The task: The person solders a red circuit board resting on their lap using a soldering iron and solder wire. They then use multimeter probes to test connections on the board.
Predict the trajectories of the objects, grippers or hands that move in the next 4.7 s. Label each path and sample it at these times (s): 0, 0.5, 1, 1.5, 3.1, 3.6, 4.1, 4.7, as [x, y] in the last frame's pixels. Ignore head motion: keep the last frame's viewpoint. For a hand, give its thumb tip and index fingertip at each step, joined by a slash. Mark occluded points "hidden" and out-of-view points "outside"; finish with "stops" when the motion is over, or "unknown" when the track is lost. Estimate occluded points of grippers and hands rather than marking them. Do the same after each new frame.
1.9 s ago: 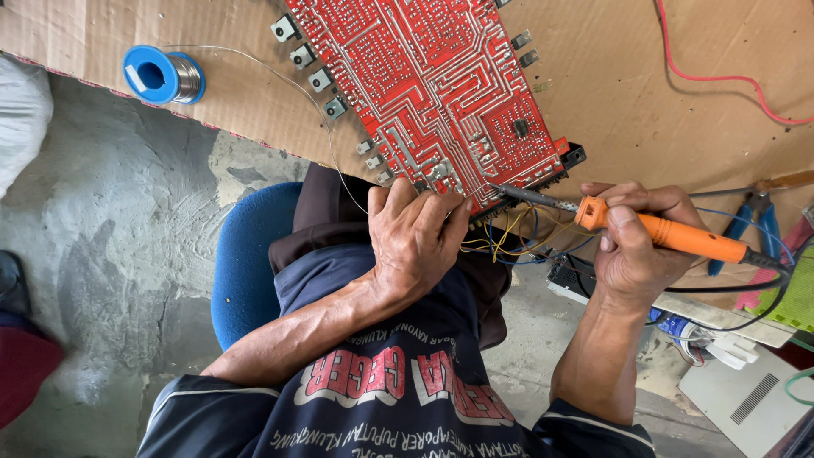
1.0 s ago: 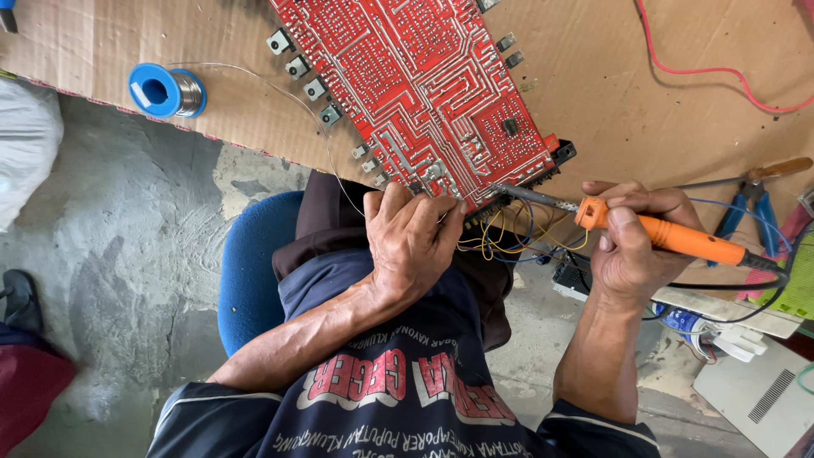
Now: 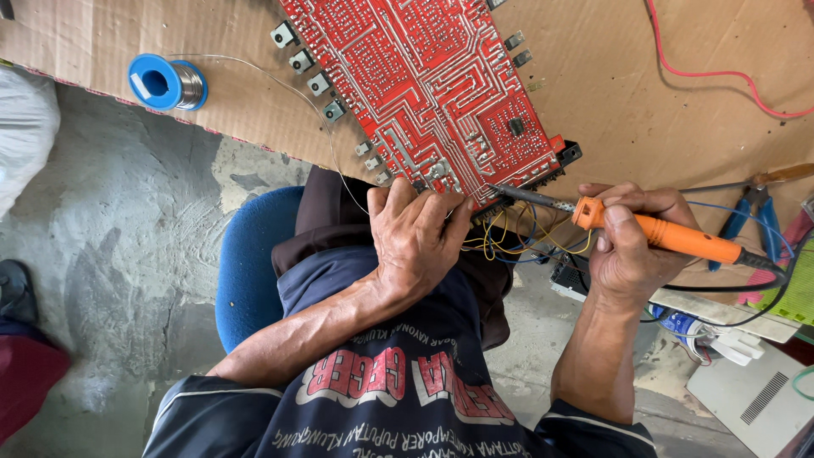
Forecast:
orange soldering iron: [640, 226] [639, 227] [646, 231] [609, 231] outside hidden hidden hidden
strand of solder wire: [312, 104] [312, 105] [312, 106] [302, 123] [310, 158] [297, 156] [291, 167] [323, 211]
left hand: [469, 196]/[455, 207] [468, 196]/[456, 207] [469, 198]/[456, 211] [394, 213]/[394, 205] [373, 236]/[377, 229] [368, 241]/[372, 234] [347, 229]/[346, 213] outside
right hand: [618, 206]/[626, 216] [615, 210]/[620, 211] [626, 211]/[631, 219] [567, 234]/[596, 214] outside unknown

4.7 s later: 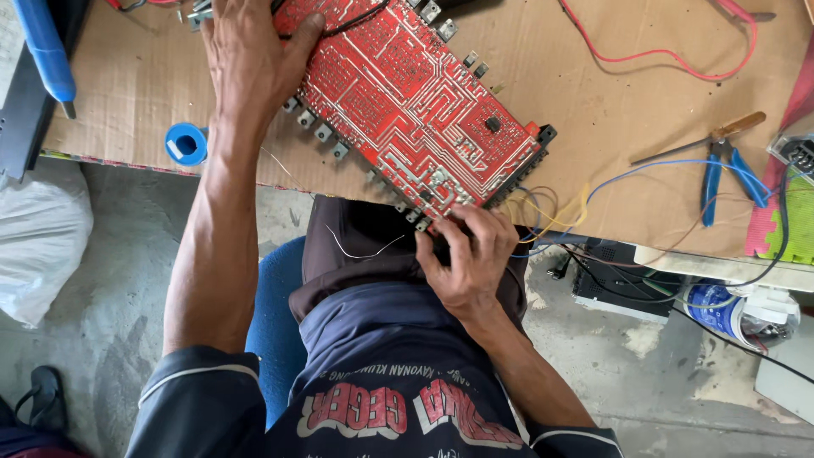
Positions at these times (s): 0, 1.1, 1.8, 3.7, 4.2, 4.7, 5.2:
red circuit board: [401, 104] [450, 110] [450, 107] [446, 101] stops
strand of solder wire: [312, 206] [312, 206] [294, 195] [232, 65] stops
red multimeter probe: [734, 9] hidden hidden hidden [799, 212] [762, 229] [620, 217]
black multimeter probe: hidden hidden outside outside [340, 31] [431, 122] [544, 234]
left hand: [316, 21]/outside [286, 79]/[278, 73] [380, 262]/[370, 257] outside unknown
right hand: [417, 231]/[438, 223] [522, 216]/[592, 151] [571, 177]/[610, 137] unknown

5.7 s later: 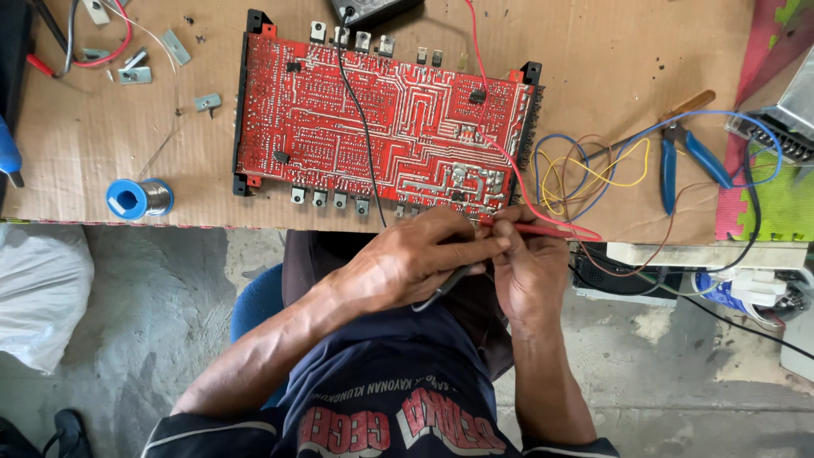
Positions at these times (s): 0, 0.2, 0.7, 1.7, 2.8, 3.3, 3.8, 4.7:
red multimeter probe: [534, 229] [572, 212] [515, 194] [507, 192] stops
black multimeter probe: [458, 274] [426, 233] [451, 192] [455, 199] [455, 205] stops
left hand: [478, 271]/[499, 249] [469, 223]/[479, 195] [477, 174]/[482, 154] stops
right hand: [501, 222]/[503, 216] [541, 199]/[544, 189] [493, 170]/[501, 160] stops

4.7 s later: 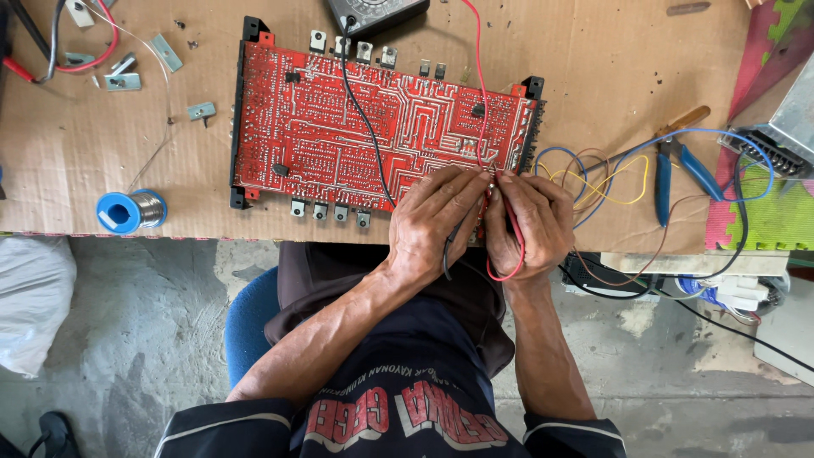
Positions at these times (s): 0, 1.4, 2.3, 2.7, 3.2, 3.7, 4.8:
red multimeter probe: [511, 215] [510, 214] [513, 214] [516, 215] [512, 215] [508, 216] [559, 174]
right hand: [495, 182]/[499, 176] [494, 186]/[497, 177] [495, 187]/[502, 177] [497, 189]/[503, 178] [497, 185]/[500, 177] [499, 183]/[501, 178] [532, 168]/[534, 159]

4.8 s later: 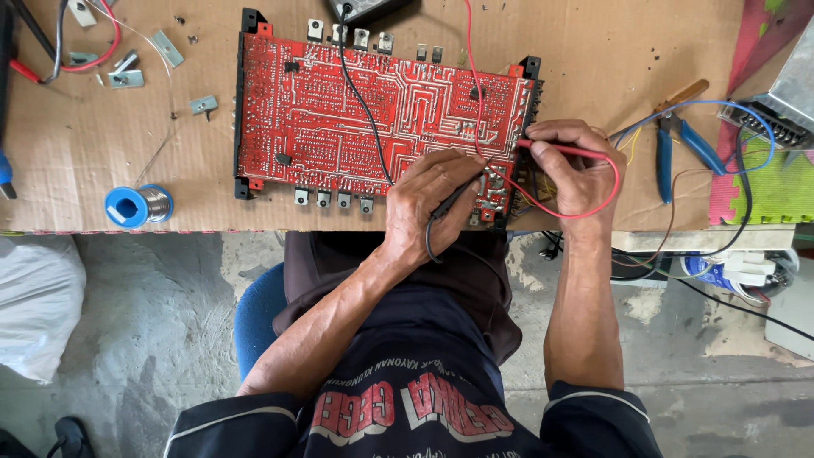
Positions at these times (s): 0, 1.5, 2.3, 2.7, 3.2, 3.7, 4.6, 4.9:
red multimeter probe: [560, 149] [552, 153] [551, 155] [551, 160] [549, 163] [539, 161] stops
right hand: [532, 145]/[534, 136] [522, 147]/[528, 141] [522, 148]/[528, 142] [522, 148]/[528, 142] [518, 150]/[526, 144] [514, 151]/[520, 143] stops

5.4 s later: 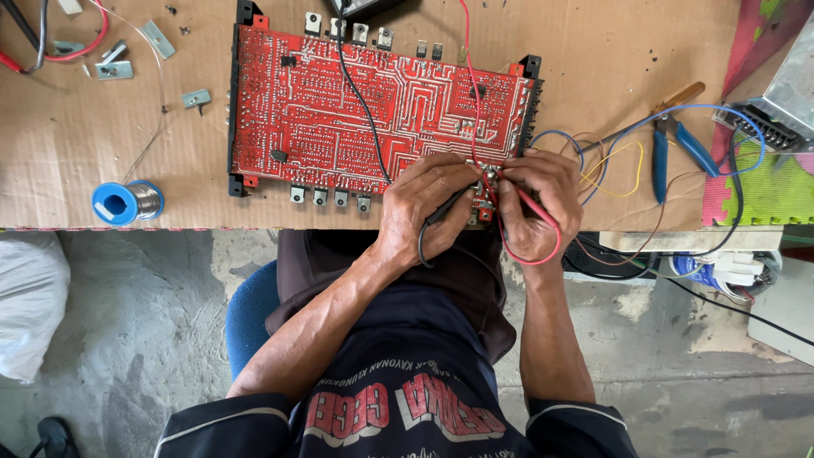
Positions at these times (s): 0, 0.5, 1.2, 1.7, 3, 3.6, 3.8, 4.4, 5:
red multimeter probe: [528, 201] [514, 210] [512, 209] [514, 210] [506, 216] [503, 210] [506, 211] [509, 209] [521, 188]
right hand: [501, 178]/[507, 170] [494, 180]/[500, 174] [493, 178]/[499, 172] [491, 181]/[497, 175] [488, 182]/[494, 176] [485, 179]/[492, 173] [487, 181]/[492, 175] [489, 181]/[495, 175] [498, 162]/[506, 154]

